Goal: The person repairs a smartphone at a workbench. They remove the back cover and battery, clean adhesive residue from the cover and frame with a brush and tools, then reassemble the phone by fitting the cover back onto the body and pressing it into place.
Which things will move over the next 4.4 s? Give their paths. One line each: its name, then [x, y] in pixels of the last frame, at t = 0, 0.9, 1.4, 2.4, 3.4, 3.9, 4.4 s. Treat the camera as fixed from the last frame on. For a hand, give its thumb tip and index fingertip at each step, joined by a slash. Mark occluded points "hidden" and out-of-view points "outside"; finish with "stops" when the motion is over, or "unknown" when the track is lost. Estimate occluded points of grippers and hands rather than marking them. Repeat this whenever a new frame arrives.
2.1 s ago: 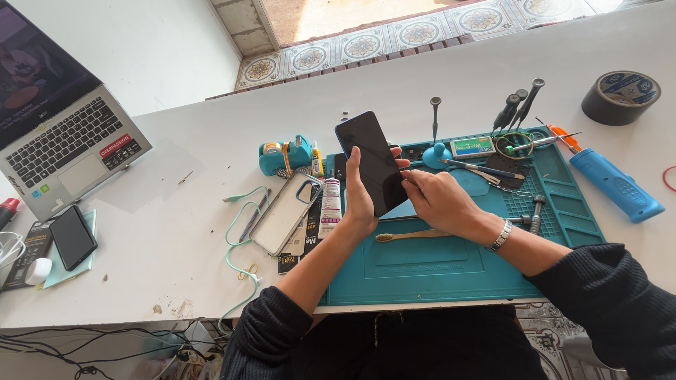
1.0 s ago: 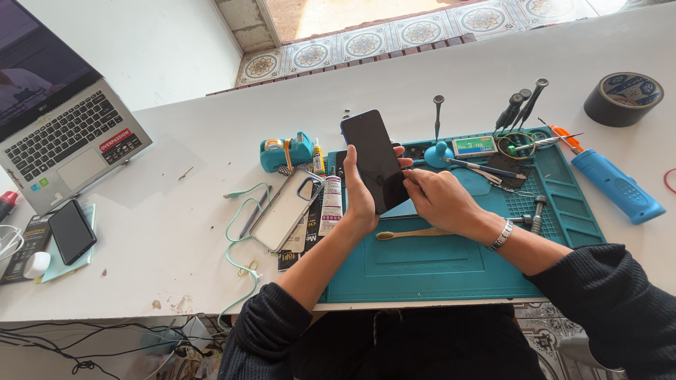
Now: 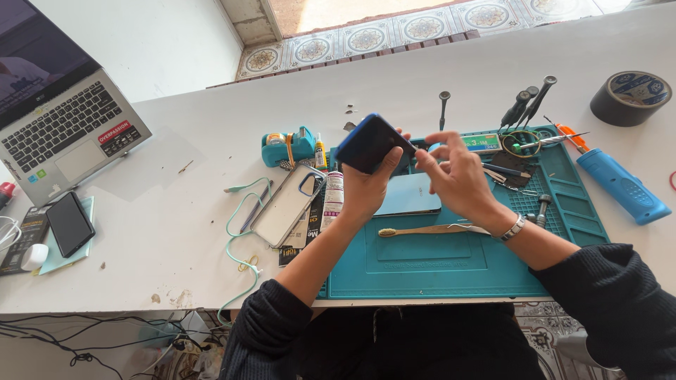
blue smartphone: [370, 145] [402, 150] [372, 188] [392, 200] [402, 199] stops
thin translucent pry card: [413, 147] [424, 101] [377, 136] [410, 161] [421, 166] [425, 171] [424, 173]
bamboo toothbrush: [425, 229] [425, 229] [394, 232] hidden hidden hidden hidden
left hand: [399, 151]/[397, 133] [354, 122]/[352, 114] [354, 132]/[364, 128] [379, 148]/[394, 144] [392, 152]/[404, 143] [393, 153]/[407, 144] [398, 154]/[413, 145]
right hand: [421, 155]/[430, 142] [408, 189]/[415, 194] [401, 242]/[407, 227] [415, 175]/[407, 181] [412, 174]/[412, 181] [411, 177]/[412, 186] [419, 178]/[418, 193]

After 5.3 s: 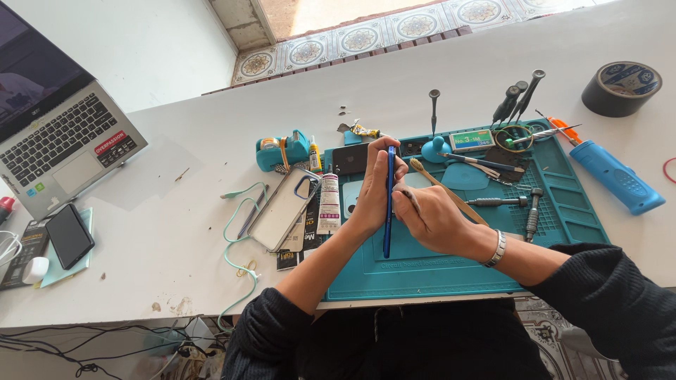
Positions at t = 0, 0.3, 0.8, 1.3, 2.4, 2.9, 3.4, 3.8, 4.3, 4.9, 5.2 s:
blue smartphone: [389, 202] [390, 202] [392, 202] [388, 200] [385, 200] [384, 198] [387, 199] [386, 199] [380, 195] stops
thin translucent pry card: [409, 198] [409, 195] [412, 187] [407, 196] [402, 195] [399, 198] [401, 194] [399, 196] [398, 203] stops
left hand: [379, 152]/[399, 146] [381, 153]/[400, 146] [383, 156]/[402, 146] [375, 153]/[395, 146] [385, 155]/[388, 142] [378, 150]/[384, 142] [376, 151]/[383, 142] [372, 151]/[382, 143] [375, 146]/[377, 144] [367, 141]/[374, 144] [367, 141]/[373, 144]
right hand: [395, 197]/[407, 216] [398, 197]/[409, 216] [401, 189]/[412, 211] [393, 199]/[411, 218] [391, 197]/[406, 217] [389, 201]/[406, 221] [393, 197]/[408, 220] [390, 199]/[405, 220] [385, 209]/[403, 226] [385, 209]/[405, 231] [385, 210]/[408, 235]

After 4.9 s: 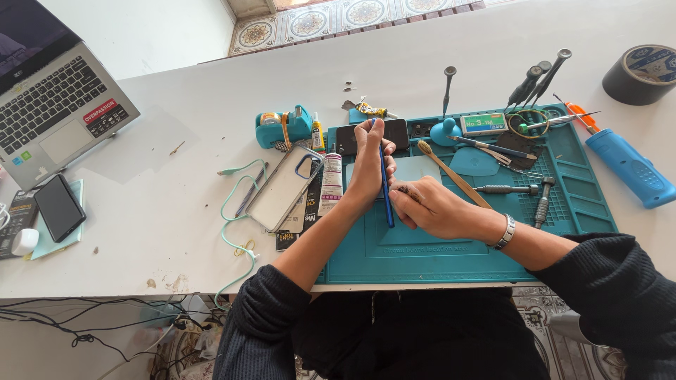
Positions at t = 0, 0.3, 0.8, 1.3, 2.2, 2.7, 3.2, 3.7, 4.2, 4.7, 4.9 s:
thin translucent pry card: [404, 190] [404, 191] [405, 200] [405, 202] [405, 200] [408, 192] [410, 194] [401, 177] [404, 170] stops
left hand: [376, 121]/[381, 125] [376, 121]/[380, 125] [373, 123]/[377, 127] [367, 122]/[371, 129] [366, 124]/[371, 129] [366, 124]/[366, 126] [367, 124]/[369, 126] [370, 127]/[373, 127] [377, 133]/[379, 128] stops
right hand: [392, 194]/[411, 218] [392, 196]/[414, 221] [392, 205]/[414, 226] [392, 208]/[416, 223] [393, 210]/[406, 218] [394, 204]/[403, 205] [397, 209]/[403, 207] [402, 185]/[405, 195] [403, 182]/[414, 192] [406, 183]/[426, 191] [406, 182]/[422, 192]

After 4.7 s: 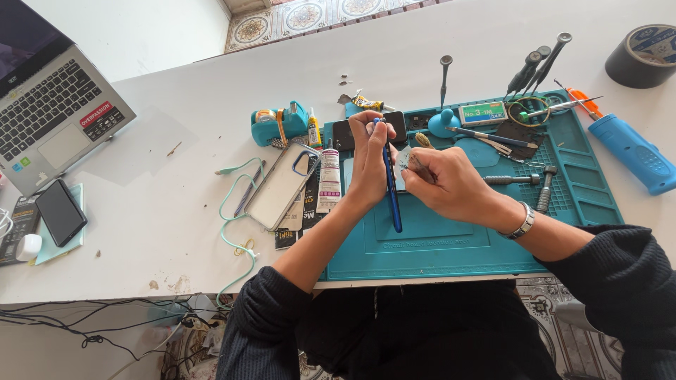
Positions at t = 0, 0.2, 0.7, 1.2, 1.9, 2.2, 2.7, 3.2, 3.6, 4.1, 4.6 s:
blue smartphone: [390, 176] [390, 178] [389, 177] [397, 175] [402, 179] [405, 179] [407, 179] [396, 181] [394, 179] [389, 176] [389, 174]
thin translucent pry card: [409, 161] [407, 161] [403, 164] [409, 162] [422, 144] [425, 141] [427, 133] [415, 153] [414, 166] [411, 176] [409, 179]
left hand: [379, 125]/[379, 119] [379, 126]/[379, 120] [378, 127]/[378, 120] [392, 128]/[384, 119] [389, 132]/[392, 122] [396, 132]/[397, 122] [403, 137]/[399, 122] [391, 135]/[388, 122] [387, 130]/[386, 121] [381, 124]/[382, 120] [388, 126]/[380, 118]
right hand: [406, 174]/[426, 182] [405, 173]/[422, 183] [401, 177]/[420, 185] [405, 175]/[427, 182] [420, 152]/[425, 164] [423, 149]/[429, 161] [421, 149]/[428, 160] [406, 168]/[420, 177] [402, 177]/[415, 188] [398, 184]/[402, 193] [398, 189]/[407, 199]

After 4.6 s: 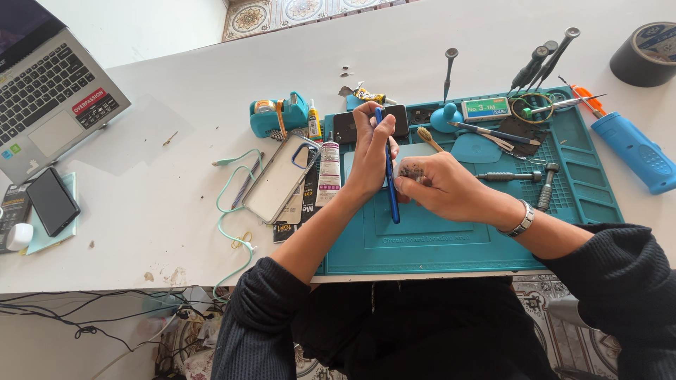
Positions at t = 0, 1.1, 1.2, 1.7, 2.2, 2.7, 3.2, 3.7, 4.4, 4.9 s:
thin translucent pry card: [410, 172] [409, 176] [409, 176] [405, 189] [409, 178] [409, 180] [410, 179] [413, 176] [411, 179] [413, 184]
left hand: [389, 118]/[381, 110] [381, 112]/[374, 111] [381, 113]/[374, 111] [378, 112]/[373, 114] [377, 111]/[374, 113] [378, 111]/[373, 113] [378, 112]/[373, 112] [381, 115]/[375, 111] stops
right hand: [398, 182]/[407, 193] [398, 184]/[407, 200] [398, 185]/[407, 201] [398, 200]/[406, 214] [400, 189]/[407, 206] [400, 193]/[410, 208] [400, 190]/[411, 206] [403, 188]/[412, 203] [402, 191]/[411, 209] [403, 198]/[412, 215]

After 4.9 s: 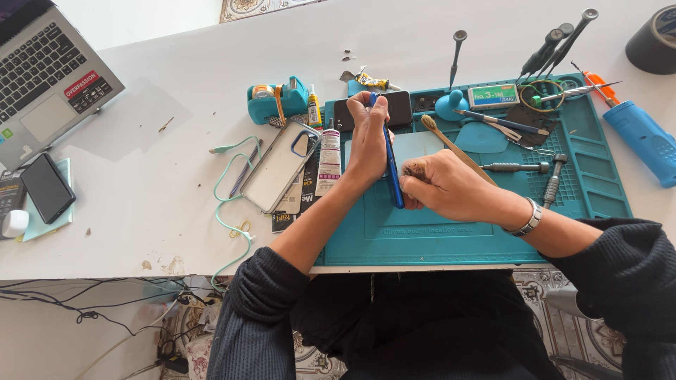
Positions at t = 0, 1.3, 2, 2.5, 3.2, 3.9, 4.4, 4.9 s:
blue smartphone: [389, 152] [389, 150] [387, 151] [386, 149] [384, 149] [381, 153] [376, 146] [373, 144]
thin translucent pry card: [413, 169] [413, 168] [408, 182] [407, 188] [405, 208] [404, 215] [391, 203] [390, 197]
left hand: [380, 99]/[376, 100] [377, 97]/[373, 100] [376, 96]/[373, 100] [376, 93]/[373, 98] [374, 94]/[374, 98] [373, 97]/[372, 101] [369, 89]/[366, 94] [362, 87]/[360, 94]
right hand: [403, 183]/[412, 201] [403, 178]/[414, 201] [404, 188]/[420, 210] [402, 196]/[423, 202] [402, 207]/[421, 206] [396, 213]/[415, 208] [387, 205]/[406, 200] [386, 201]/[405, 196]

